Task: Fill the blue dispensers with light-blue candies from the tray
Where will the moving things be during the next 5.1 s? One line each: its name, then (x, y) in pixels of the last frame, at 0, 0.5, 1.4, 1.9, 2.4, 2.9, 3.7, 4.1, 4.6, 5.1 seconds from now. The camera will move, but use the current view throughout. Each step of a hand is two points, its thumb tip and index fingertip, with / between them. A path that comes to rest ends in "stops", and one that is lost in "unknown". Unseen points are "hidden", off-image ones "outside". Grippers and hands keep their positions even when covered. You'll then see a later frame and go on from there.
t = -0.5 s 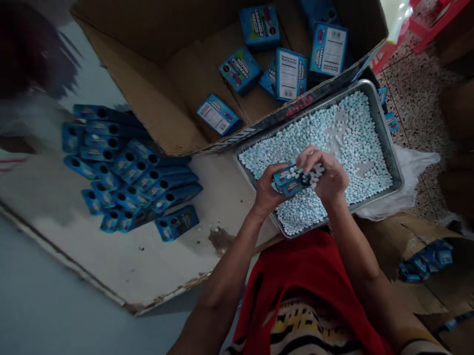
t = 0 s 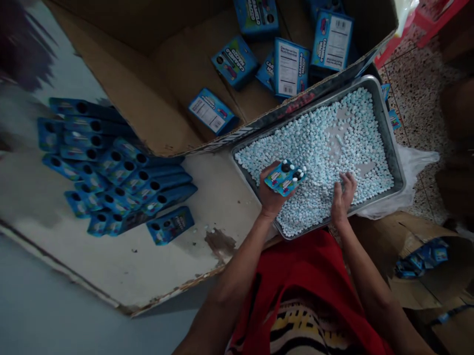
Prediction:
blue candy dispenser: (279, 174) (287, 156) (289, 176) (283, 168) (278, 170) (284, 179) (283, 172) (299, 161) (300, 157) (282, 161)
blue candy dispenser: (289, 183) (302, 165) (295, 188) (292, 178) (288, 181) (297, 188) stops
handful of light-blue candies: hidden hidden (308, 169) hidden hidden hidden (338, 157) (350, 153) (348, 156) hidden
left hand: (298, 184)/(277, 164) (313, 170)/(286, 151) (300, 191)/(293, 168) (299, 185)/(282, 160) (293, 189)/(272, 164) (288, 196)/(278, 173) (288, 173)/(281, 164) (310, 167)/(302, 153) (305, 161)/(301, 153) (294, 167)/(281, 154)

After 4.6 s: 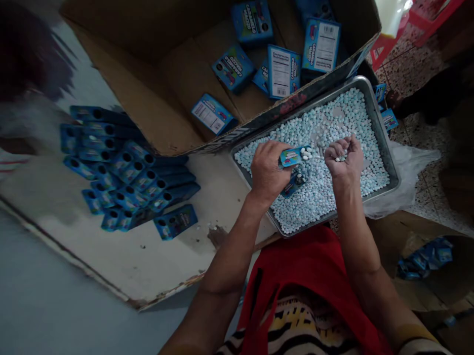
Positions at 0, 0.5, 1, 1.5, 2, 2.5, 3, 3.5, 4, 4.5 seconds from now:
blue candy dispenser: (295, 156) (276, 159) (229, 184) (193, 169) stops
blue candy dispenser: (295, 180) (295, 180) (295, 180) (295, 180) (286, 183) (273, 184) (192, 197) (192, 195) stops
blue candy dispenser: (213, 114) (213, 114) (213, 114) (213, 114) (213, 114) (213, 114) (213, 114) (216, 112) (179, 75) (212, 132)
blue candy dispenser: (233, 68) (233, 68) (233, 68) (233, 68) (233, 68) (233, 68) (233, 68) (229, 59) (209, 45) (275, 136)
left hand: (299, 159)/(294, 152) (288, 165)/(276, 153) (236, 187)/(218, 183) unknown
right hand: (351, 126)/(344, 144) (324, 165)/(330, 163) (316, 172)/(322, 172) (315, 175)/(321, 172) (326, 182)/(330, 178) (301, 182)/(306, 180) (295, 154)/(294, 146) (230, 50)/(222, 34) (210, 70)/outside (253, 169)/(253, 107)

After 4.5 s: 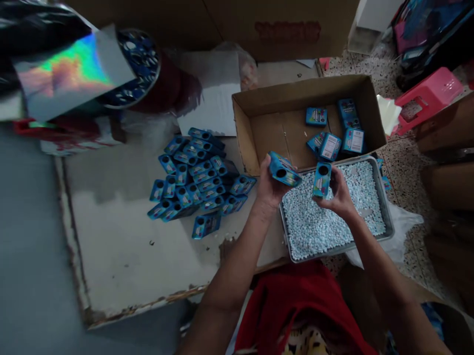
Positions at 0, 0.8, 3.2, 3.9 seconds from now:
blue candy dispenser: (284, 171) (323, 205) (299, 193) (309, 206)
blue candy dispenser: (321, 181) (337, 217) (307, 203) (312, 215)
handful of light-blue candies: hidden hidden (337, 209) (345, 201)
left hand: (268, 152)/(285, 162) (317, 213)/(318, 203) (321, 209)/(307, 191) (320, 218)/(320, 200)
right hand: (311, 199)/(321, 167) (327, 236)/(343, 211) (349, 201)/(336, 195) (359, 194)/(341, 192)

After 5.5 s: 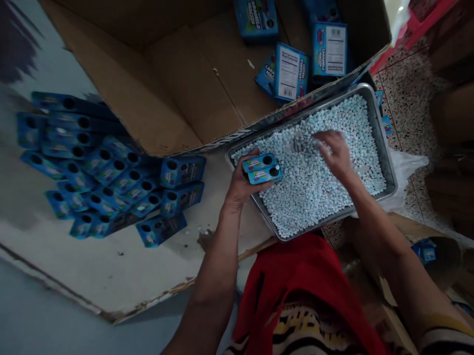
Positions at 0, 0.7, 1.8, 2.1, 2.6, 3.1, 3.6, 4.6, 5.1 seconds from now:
blue candy dispenser: (259, 163) (309, 182) (285, 187) (269, 177) (265, 184) (273, 189) (280, 183) (292, 169) (267, 165)
blue candy dispenser: (264, 175) (312, 196) (289, 195) (273, 189) (270, 194) (277, 200) (283, 197) (277, 197) (277, 197)
handful of light-blue candies: hidden hidden hidden hidden hidden (298, 183) (314, 169) (308, 169) (327, 163)
left hand: (273, 187)/(258, 158) (311, 202)/(309, 173) (297, 194)/(287, 176) (279, 193)/(268, 173) (278, 198)/(257, 179) (275, 204)/(270, 184) (293, 211)/(275, 176) (289, 180)/(291, 160) (264, 174)/(268, 159)

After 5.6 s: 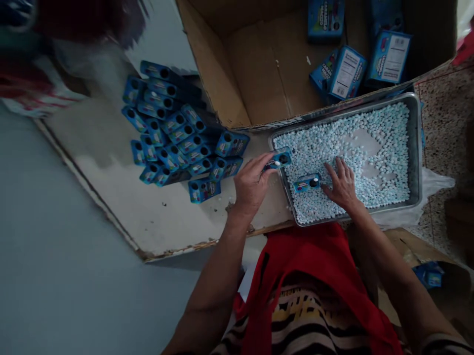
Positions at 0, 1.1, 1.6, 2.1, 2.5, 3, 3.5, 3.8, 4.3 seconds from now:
blue candy dispenser: (277, 160) (244, 159) stops
blue candy dispenser: (307, 183) (312, 185) (300, 179) (251, 189) stops
blue candy dispenser: (347, 73) (347, 73) (347, 73) (347, 73) (345, 84) (383, 57) (401, 115) (393, 137) (395, 164)
blue candy dispenser: hidden hidden hidden hidden hidden hidden hidden (326, 54) (336, 132)
handful of light-blue candies: hidden (339, 182) (355, 172) hidden hidden hidden hidden hidden hidden
left hand: (275, 168)/(274, 155) (314, 186)/(314, 175) (306, 182)/(304, 172) (254, 191)/(245, 184) (256, 142)/(257, 135) unknown
right hand: (324, 184)/(326, 165) (355, 165)/(342, 179) (361, 156)/(359, 164) (357, 150)/(355, 149) (353, 85)/(334, 66) (383, 75)/(406, 47) (399, 125)/(414, 101) (389, 145)/(406, 110) (395, 160)/(404, 136)

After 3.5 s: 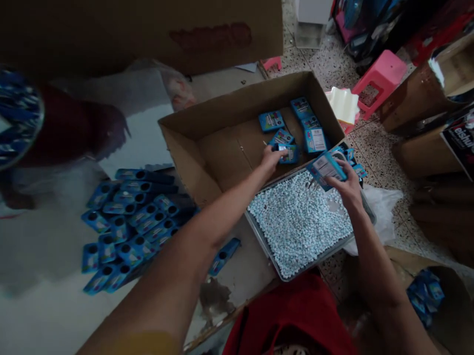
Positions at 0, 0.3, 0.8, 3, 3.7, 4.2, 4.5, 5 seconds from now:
blue candy dispenser: (326, 171) (328, 183) (331, 203) (277, 224) (302, 210) (291, 218) (289, 226) (289, 225)
blue candy dispenser: hidden (269, 150) (287, 194) (262, 221) (274, 214) (282, 210) (284, 216) (283, 218)
handful of light-blue candies: hidden hidden hidden hidden (317, 221) (320, 213) (311, 212) (298, 214)
right hand: (327, 177)/(331, 161) (328, 189)/(329, 166) (330, 201)/(330, 184) (324, 208)/(320, 201) (324, 210)/(317, 205) (330, 203)/(313, 201) (320, 198)/(307, 202) (311, 202)/(298, 210)

